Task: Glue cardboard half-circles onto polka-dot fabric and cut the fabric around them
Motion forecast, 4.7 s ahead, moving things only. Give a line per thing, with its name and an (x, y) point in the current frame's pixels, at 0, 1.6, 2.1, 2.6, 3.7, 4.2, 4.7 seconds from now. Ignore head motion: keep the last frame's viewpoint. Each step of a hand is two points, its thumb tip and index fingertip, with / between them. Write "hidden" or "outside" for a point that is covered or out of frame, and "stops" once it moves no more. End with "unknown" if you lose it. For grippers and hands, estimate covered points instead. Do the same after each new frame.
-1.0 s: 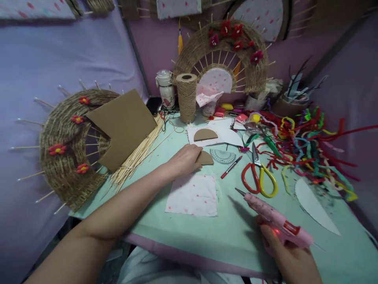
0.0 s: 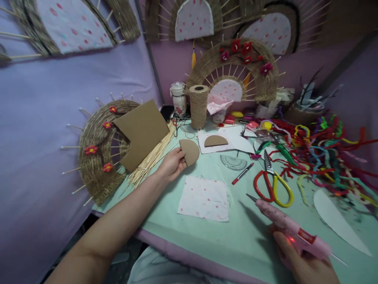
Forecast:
pink hot glue gun: (292, 230) hidden (244, 204) (231, 194) hidden hidden (240, 197)
brown cardboard half-circle: (190, 152) (171, 164) (182, 175) (188, 182) (188, 183) (188, 181) (187, 178)
left hand: (187, 150)/(193, 146) (161, 161)/(179, 155) (172, 175)/(187, 163) (181, 186)/(191, 171) (182, 188)/(194, 172) (180, 184)/(192, 169) (180, 182)/(190, 167)

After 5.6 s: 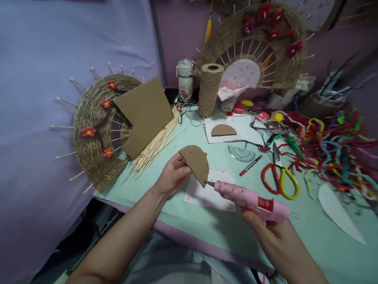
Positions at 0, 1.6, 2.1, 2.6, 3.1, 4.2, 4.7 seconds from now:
pink hot glue gun: (253, 202) (255, 201) (257, 199) (256, 197) (295, 212) (320, 227) (324, 228)
brown cardboard half-circle: (196, 163) (203, 170) (204, 173) (204, 173) (212, 172) (216, 186) (213, 184)
left hand: (192, 170)/(197, 151) (200, 178)/(202, 159) (201, 181)/(204, 161) (202, 183)/(204, 161) (213, 186)/(215, 161) (215, 193)/(218, 173) (208, 186)/(206, 154)
right hand: (236, 207)/(224, 190) (241, 203)/(226, 199) (242, 202)/(227, 183) (241, 200)/(226, 185) (276, 209)/(260, 191) (298, 222)/(287, 212) (302, 220)/(284, 201)

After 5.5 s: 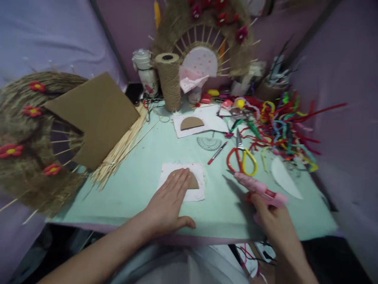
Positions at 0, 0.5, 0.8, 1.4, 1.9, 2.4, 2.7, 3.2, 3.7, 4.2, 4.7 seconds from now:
pink hot glue gun: (261, 191) (308, 201) (297, 183) (287, 187) stops
brown cardboard half-circle: (185, 179) (185, 179) (185, 179) (185, 179) (181, 177) (180, 165) (180, 160) (181, 157) (180, 155) (170, 173) (170, 152)
white polka-dot fabric piece: (183, 181) (183, 181) (183, 181) (183, 181) (180, 180) (181, 163) (181, 158) (182, 158) (179, 155) (171, 176) (169, 153)
left hand: (195, 225)/(191, 175) (193, 211)/(193, 176) (193, 212)/(192, 176) (165, 169)/(167, 161) (171, 162)/(172, 165) (177, 158)/(176, 148) (175, 156)/(177, 141) (175, 159)/(177, 144) (173, 159)/(175, 151) (157, 148)/(179, 161) (172, 151)/(173, 146)
right hand: (248, 191)/(238, 182) (305, 199)/(282, 196) (295, 191)/(297, 185) (215, 175)/(213, 170) (194, 162)/(193, 166) (186, 159)/(189, 151) (185, 158)/(189, 150) (187, 160)/(191, 151) (186, 159)/(189, 148) (184, 171)/(182, 157) (236, 161)/(242, 163)

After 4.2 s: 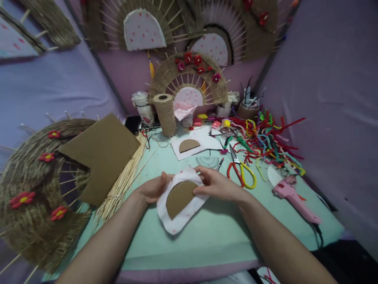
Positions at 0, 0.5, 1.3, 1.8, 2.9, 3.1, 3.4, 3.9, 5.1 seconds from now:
brown cardboard half-circle: (180, 197) (175, 176) (160, 158) (153, 153) (143, 152) (147, 153) stops
white polka-dot fabric piece: (181, 200) (175, 176) (162, 160) (152, 156) (143, 155) (147, 156) (149, 156) stops
scissors with red and yellow handles: (237, 166) (237, 165) (239, 172) (201, 176) (186, 189) stops
left hand: (168, 175)/(186, 183) (178, 174)/(178, 169) (155, 156)/(160, 148) (144, 152)/(150, 144) (144, 158)/(139, 144) (149, 159)/(144, 145) (150, 159)/(146, 144) stops
right hand: (193, 192)/(189, 179) (238, 175)/(243, 176) (238, 191)/(231, 180) (191, 177)/(190, 175) (185, 198)/(181, 200) (186, 194)/(184, 199) (183, 190)/(188, 198) stops

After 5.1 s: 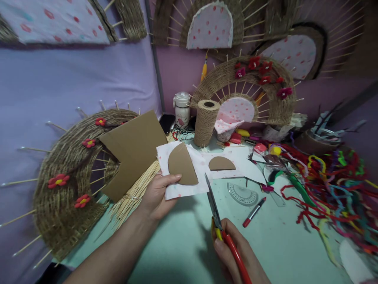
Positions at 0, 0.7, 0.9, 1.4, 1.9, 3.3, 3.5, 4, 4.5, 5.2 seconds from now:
brown cardboard half-circle: (182, 165) (187, 169) (188, 169) (188, 169) (190, 170) (194, 175) (194, 175) (199, 179) (200, 181) (198, 184)
white polka-dot fabric piece: (182, 170) (187, 173) (188, 173) (188, 174) (190, 175) (194, 179) (194, 180) (198, 184) stops
scissors with red and yellow handles: (220, 230) (223, 230) (224, 231) (222, 231) (222, 230) (226, 230) (226, 230) stops
left hand: (182, 175)/(182, 154) (189, 180)/(188, 158) (189, 181)/(188, 158) (190, 181)/(189, 158) (192, 182)/(190, 159) (195, 182)/(194, 164) (195, 182)/(194, 164) (201, 188)/(200, 170) (200, 190)/(200, 169) (195, 180)/(196, 169)
right hand: (214, 234)/(219, 245) (216, 232)/(222, 246) (215, 229)/(222, 246) (217, 232)/(222, 247) (221, 239)/(218, 243) (220, 233)/(226, 243) (224, 234)/(225, 243) (227, 233)/(225, 241) (225, 230)/(226, 242) (226, 236)/(224, 242)

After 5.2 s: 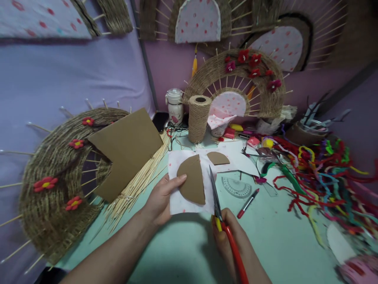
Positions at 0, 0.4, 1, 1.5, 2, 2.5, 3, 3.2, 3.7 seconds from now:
brown cardboard half-circle: (191, 179) (195, 183) (195, 183) (198, 189) (198, 189) (199, 192) (199, 193) (197, 191) (188, 183)
white polka-dot fabric piece: (191, 182) (194, 185) (195, 186) (197, 190) (197, 190) (197, 191) (196, 192) (193, 189) (185, 183)
scissors with red and yellow handles: (220, 220) (223, 220) (223, 219) (226, 218) (226, 219) (227, 217) (229, 217) (230, 217) (229, 208)
left hand: (187, 176)/(189, 165) (192, 181)/(193, 168) (192, 181)/(193, 167) (196, 186)/(200, 175) (196, 186)/(200, 175) (197, 188)/(200, 176) (196, 190)/(199, 179) (194, 187)/(197, 178) (186, 180)/(191, 172)
right hand: (218, 228)/(218, 234) (220, 224)/(220, 232) (220, 222)/(221, 233) (224, 223)/(221, 231) (220, 223)/(222, 229) (224, 224)/(222, 229) (223, 221)/(225, 228) (224, 220)/(229, 229) (232, 218)/(230, 221)

